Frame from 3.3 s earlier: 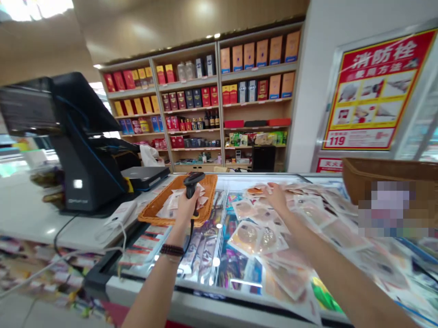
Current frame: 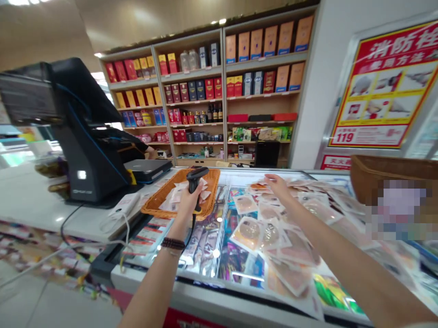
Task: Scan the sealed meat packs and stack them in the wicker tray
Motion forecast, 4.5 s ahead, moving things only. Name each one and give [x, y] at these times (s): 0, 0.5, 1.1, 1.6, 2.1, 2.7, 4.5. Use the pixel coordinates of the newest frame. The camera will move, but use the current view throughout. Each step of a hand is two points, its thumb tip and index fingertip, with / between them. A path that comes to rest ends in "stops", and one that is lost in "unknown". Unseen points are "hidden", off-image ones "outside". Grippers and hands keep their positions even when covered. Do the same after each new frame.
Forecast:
black handheld barcode scanner: [195, 179] [242, 190] [244, 193] [246, 193] [219, 179] hidden [253, 195]
sealed meat pack: hidden [265, 207] [268, 185] [270, 187] [255, 180] [194, 183] hidden
left hand: [206, 182]/[198, 191] [254, 194]/[244, 200] [253, 199]/[246, 203] [254, 199]/[246, 204] [229, 182]/[223, 188] unknown
right hand: [263, 177]/[263, 177] [261, 216]/[263, 207] [272, 189]/[278, 189] [270, 190]/[274, 190] [257, 183]/[261, 181] [208, 181]/[211, 174] unknown

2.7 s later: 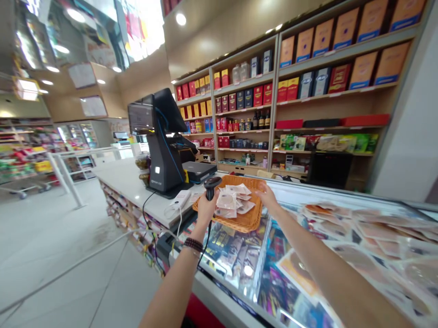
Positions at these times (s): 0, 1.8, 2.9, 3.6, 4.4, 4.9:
black handheld barcode scanner: hidden [313, 219] [256, 184] [208, 189] [278, 195] [299, 213]
sealed meat pack: hidden hidden [306, 197] [237, 190] hidden hidden
sealed meat pack: [296, 268] [296, 268] [296, 268] [296, 268] [295, 257] [331, 217]

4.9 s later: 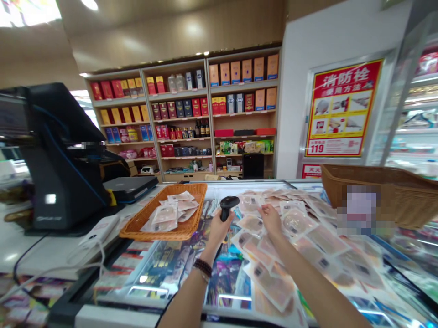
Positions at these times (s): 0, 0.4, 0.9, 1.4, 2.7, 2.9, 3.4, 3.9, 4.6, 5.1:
black handheld barcode scanner: [228, 206] [235, 207] [237, 207] [195, 188] [197, 192] [214, 194] [238, 211] [239, 211] [241, 212] [178, 190]
sealed meat pack: [251, 202] [252, 203] [253, 203] [240, 185] hidden hidden hidden hidden hidden hidden
sealed meat pack: hidden hidden hidden hidden [252, 223] [252, 223] [253, 217] [256, 215] [257, 203] [220, 191]
left hand: [237, 211]/[230, 216] [242, 215]/[235, 219] [244, 216]/[237, 220] [204, 193]/[197, 199] [207, 197]/[199, 204] [223, 199]/[216, 206] [247, 220]/[240, 221] unknown
right hand: [258, 208]/[261, 210] [259, 207]/[261, 208] [259, 207]/[261, 208] [243, 189]/[248, 189] [251, 201]/[254, 200] [256, 220]/[258, 213] [262, 217]/[261, 217] [260, 210]/[264, 214] [269, 204]/[270, 206] [227, 186]/[230, 188]

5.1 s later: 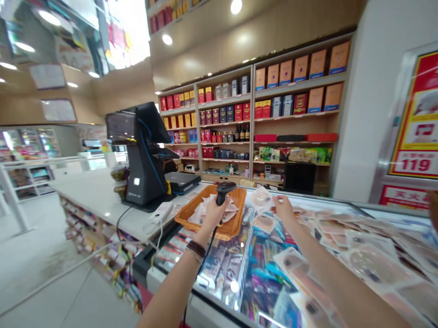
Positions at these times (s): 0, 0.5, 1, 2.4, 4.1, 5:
black handheld barcode scanner: [224, 191] [187, 199] [222, 196] [279, 222] [183, 197] [263, 205]
sealed meat pack: [262, 199] [220, 201] hidden hidden hidden hidden
sealed meat pack: hidden hidden hidden [301, 224] [209, 205] hidden
left hand: [234, 197]/[225, 203] [196, 203]/[189, 210] [231, 203]/[223, 209] [291, 234]/[281, 235] [192, 200]/[185, 208] [273, 214]/[262, 218]
right hand: [271, 195]/[274, 198] [224, 203]/[227, 197] [290, 208]/[294, 210] [311, 226]/[316, 227] [221, 203]/[222, 196] [323, 244]/[321, 230]

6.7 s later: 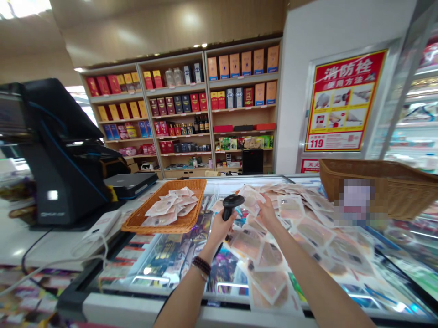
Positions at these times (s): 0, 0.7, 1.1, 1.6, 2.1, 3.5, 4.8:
black handheld barcode scanner: [231, 204] [217, 196] [158, 191] [135, 203] [196, 188] [238, 207] [126, 196]
sealed meat pack: [252, 200] [248, 197] [195, 189] [182, 197] hidden hidden hidden
sealed meat pack: hidden hidden hidden hidden hidden [250, 197] [184, 190]
left hand: [239, 212]/[233, 216] [225, 202]/[219, 207] [169, 193]/[163, 202] [146, 205]/[140, 217] [205, 191]/[198, 200] [243, 215]/[239, 218] [141, 197]/[134, 209]
right hand: [256, 199]/[259, 194] [249, 193]/[251, 189] [199, 190]/[204, 183] [197, 197]/[199, 189] [269, 214]/[261, 200] [254, 204]/[258, 199] [190, 192]/[193, 183]

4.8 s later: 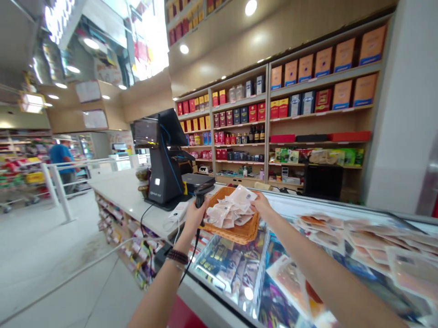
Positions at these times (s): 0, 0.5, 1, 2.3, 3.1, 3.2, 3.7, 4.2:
black handheld barcode scanner: [201, 193] [202, 201] [257, 200] [306, 233] [280, 210] [261, 201] [201, 192] [210, 196]
sealed meat pack: hidden hidden hidden [352, 231] [327, 222] [305, 209] [241, 193] [236, 203]
left hand: [212, 197]/[205, 206] [211, 205]/[203, 213] [270, 207]/[259, 214] [318, 249]/[304, 247] [291, 222]/[281, 223] [270, 209]/[262, 213] [211, 196]/[204, 204] [220, 201]/[213, 209]
right hand: [248, 202]/[251, 193] [256, 205]/[257, 199] [326, 232]/[329, 226] [354, 234]/[364, 246] [331, 220]/[341, 232] [310, 209]/[318, 218] [243, 192]/[248, 194] [264, 204]/[265, 202]

